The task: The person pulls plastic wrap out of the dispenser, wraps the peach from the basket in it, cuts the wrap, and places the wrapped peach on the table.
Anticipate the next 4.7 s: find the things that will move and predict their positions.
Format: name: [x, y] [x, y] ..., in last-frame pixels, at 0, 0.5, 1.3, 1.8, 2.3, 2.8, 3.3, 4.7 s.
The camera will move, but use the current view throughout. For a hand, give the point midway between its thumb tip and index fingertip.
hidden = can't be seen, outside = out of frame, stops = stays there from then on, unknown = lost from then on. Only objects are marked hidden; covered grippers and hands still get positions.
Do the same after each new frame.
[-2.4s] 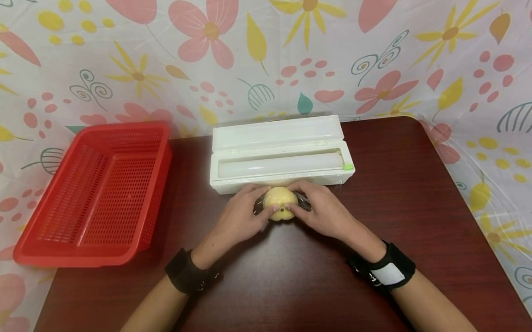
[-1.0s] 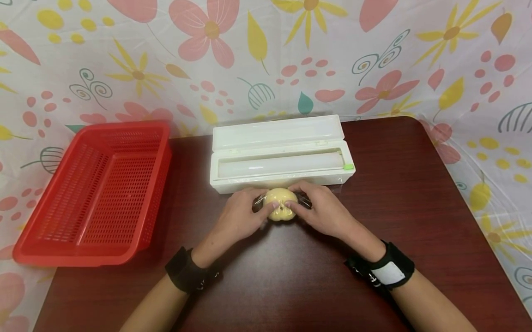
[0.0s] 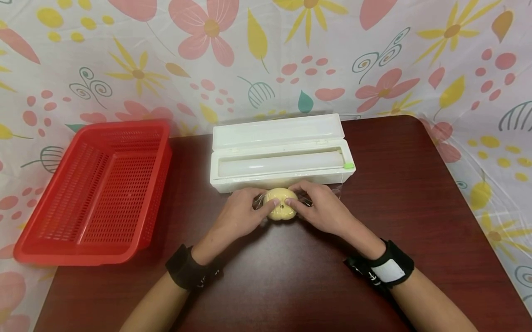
left hand: [285, 201] [283, 200] [283, 201] [283, 201] [271, 199] [287, 206] [284, 206] [284, 202]
right hand: [295, 197] [294, 197] [289, 207] [291, 206] stops

